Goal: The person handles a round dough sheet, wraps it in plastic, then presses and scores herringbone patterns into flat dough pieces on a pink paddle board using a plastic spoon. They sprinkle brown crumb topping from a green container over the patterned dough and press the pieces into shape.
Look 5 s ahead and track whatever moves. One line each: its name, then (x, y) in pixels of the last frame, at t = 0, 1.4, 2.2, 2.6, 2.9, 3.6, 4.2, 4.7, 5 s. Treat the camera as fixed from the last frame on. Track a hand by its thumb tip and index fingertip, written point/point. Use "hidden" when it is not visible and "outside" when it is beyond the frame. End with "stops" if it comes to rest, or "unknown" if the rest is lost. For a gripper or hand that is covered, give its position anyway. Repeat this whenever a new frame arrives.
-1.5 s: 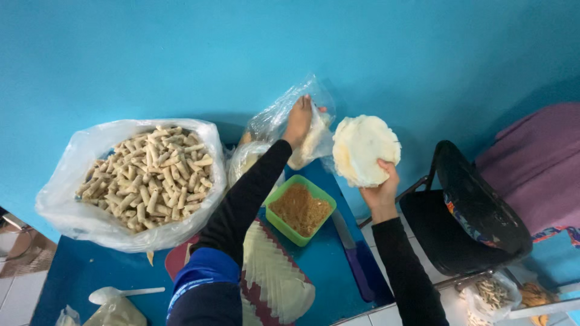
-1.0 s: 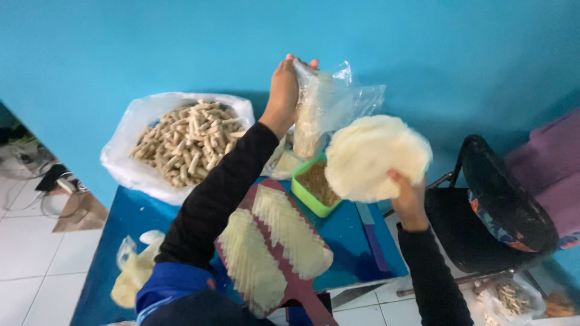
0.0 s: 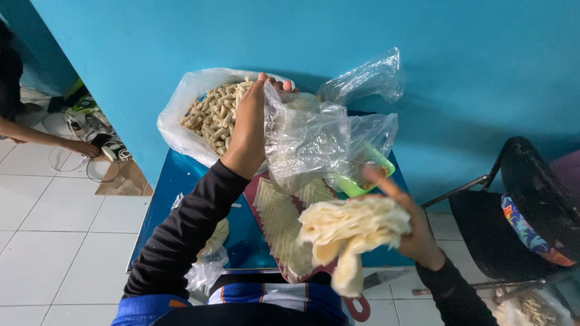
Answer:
stack of round dough sheets: (353, 231) (363, 93) (372, 137) (396, 212) (461, 245) (412, 298) (349, 312) (358, 258) (347, 252)
clear plastic bag of round dough sheets: (308, 145) (294, 155) (301, 191) (298, 184) (311, 201) (311, 202) (313, 202) (319, 213) (324, 218)
left hand: (262, 75)/(275, 83) (254, 118)/(251, 112) (311, 121)/(324, 128) (333, 205)/(334, 207) (321, 238)/(325, 234) (312, 251)/(336, 224) (309, 250)/(341, 228) (344, 313)/(376, 289) (362, 313)/(389, 278)
right hand: (361, 230)/(359, 195) (401, 76)/(382, 46) (393, 116)/(391, 80) (427, 193)/(427, 155) (456, 216)/(449, 177) (432, 256)/(407, 211) (372, 268)/(325, 254) (391, 262)/(381, 242) (374, 264)/(370, 242)

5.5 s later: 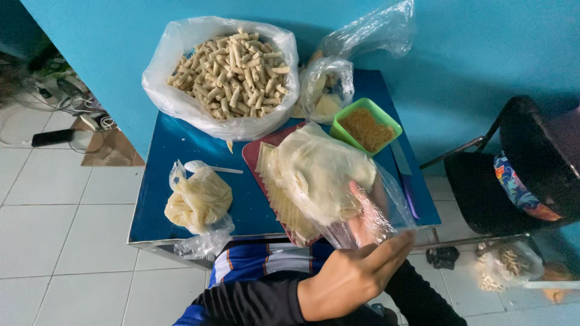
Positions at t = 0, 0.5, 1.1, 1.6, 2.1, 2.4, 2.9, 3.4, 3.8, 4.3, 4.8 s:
stack of round dough sheets: (331, 177) (315, 165) (311, 163) (311, 163) (311, 163) (307, 153) (300, 148) (282, 131) (279, 138) (372, 73) (413, 78)
clear plastic bag of round dough sheets: (331, 181) (326, 177) (325, 176) (313, 169) (310, 164) (303, 158) (295, 153) (279, 131) (275, 137) (368, 75) (412, 78)
left hand: (382, 269)/(408, 239) (381, 266)/(405, 236) (358, 263)/(378, 230) (335, 204)/(344, 205) (322, 191)/(318, 184) (304, 167)/(298, 153) (284, 160)/(267, 138) (266, 178)/(258, 157) (269, 163)/(275, 139) (343, 195)/(342, 127) (172, 227)/(127, 176)
right hand: (357, 192)/(358, 172) (331, 172)/(346, 148) (413, 256)/(404, 241) (352, 209)/(349, 194) (355, 186)/(362, 153) (314, 205)/(308, 178) (305, 196)/(290, 154) (297, 155)/(298, 115) (300, 166)/(288, 119) (376, 119)/(388, 92) (428, 70)/(423, 62)

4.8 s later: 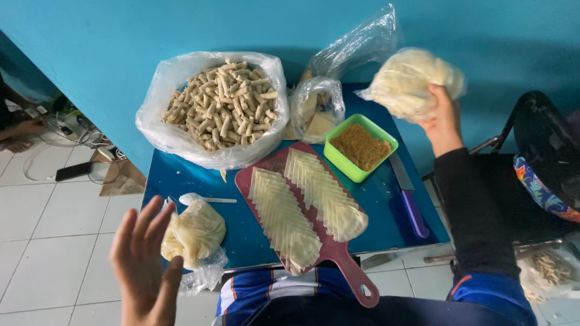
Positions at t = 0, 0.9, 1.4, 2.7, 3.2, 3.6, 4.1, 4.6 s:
stack of round dough sheets: (413, 83) (366, 97) stops
clear plastic bag of round dough sheets: (413, 83) (368, 97) stops
small plastic bag of yellow paste: (194, 233) (194, 233) (211, 225) (214, 233) (217, 235) (223, 234) stops
white plastic spoon: (206, 199) (206, 199) (206, 199) (332, 195) (337, 205) (335, 215) (334, 216) (331, 221)
left hand: (179, 256)/(131, 210) (175, 233)/(150, 217) (227, 219)/(219, 219) (257, 228)/(257, 223) (273, 232)/(267, 232) (292, 235)/(285, 228) (293, 235)/(297, 228) (299, 238)/(307, 225)
right hand: (429, 73)/(424, 65) (376, 78)/(382, 80) (280, 174)/(276, 172) (351, 210)/(346, 208) (363, 218)/(352, 215) (360, 225)/(353, 225) (354, 227)/(348, 228) (354, 226)/(347, 227)

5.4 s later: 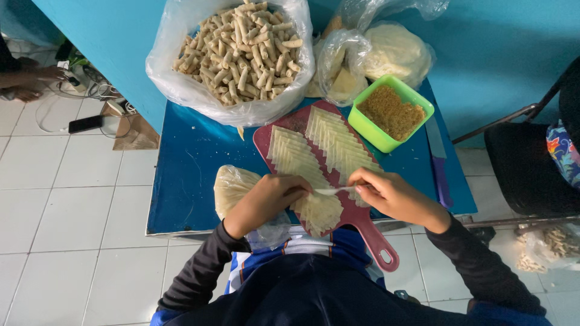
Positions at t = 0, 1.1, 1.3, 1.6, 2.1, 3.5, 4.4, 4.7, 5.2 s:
white plastic spoon: (335, 190) (319, 183) (320, 184) (320, 184) (319, 184) (322, 180) (331, 190) stops
left hand: (306, 193)/(310, 189) (308, 186)/(309, 184) (310, 186)/(310, 184) (306, 185)/(307, 181) (279, 171)/(279, 165) (322, 238)/(324, 213) (301, 222)/(299, 210) (307, 224)/(303, 212) (309, 224)/(302, 215)
right hand: (358, 193)/(353, 186) (345, 176)/(327, 172) (343, 176)/(326, 172) (347, 182)/(326, 176) (346, 176)/(325, 172) (347, 170)/(330, 166) (340, 197)/(345, 188) stops

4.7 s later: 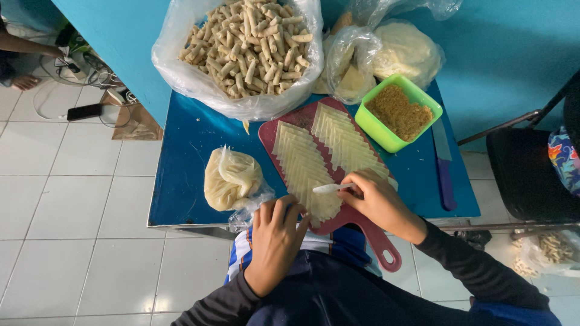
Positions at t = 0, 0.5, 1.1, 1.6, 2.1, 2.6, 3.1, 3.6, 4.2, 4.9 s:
white plastic spoon: (331, 187) (332, 190) (338, 194) (337, 196) (351, 187) (331, 195) (321, 181) (320, 167) (325, 149) (317, 168)
left hand: (306, 222)/(303, 209) (308, 221)/(302, 212) (311, 224)/(304, 217) (311, 227)/(305, 218) (319, 239)/(323, 215) (321, 240)/(327, 214) stops
right hand: (339, 195)/(345, 187) (340, 197)/(346, 190) (345, 201)/(350, 195) (344, 203)/(350, 196) (366, 184)/(361, 183) (349, 191)/(346, 187) (345, 182)/(339, 174) (337, 169)/(336, 164) (340, 146)/(341, 141) (329, 163)/(328, 159)

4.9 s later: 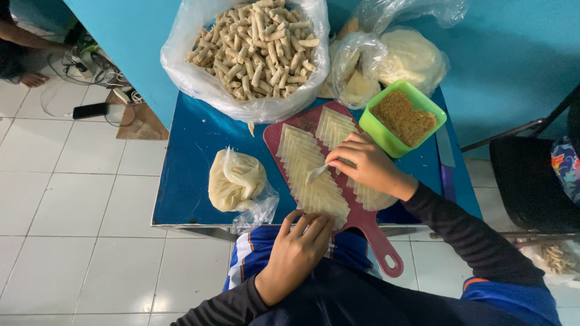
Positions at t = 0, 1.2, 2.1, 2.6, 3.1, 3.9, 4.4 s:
white plastic spoon: (319, 171) (311, 153) (300, 128) (304, 117) (323, 135) (303, 120) (341, 126)
right hand: (331, 167)/(331, 162) (324, 150)/(327, 148) (308, 122)/(313, 122) (313, 114)/(317, 115) (338, 135)/(340, 132) (312, 118)/(313, 119) (355, 128)/(354, 123)

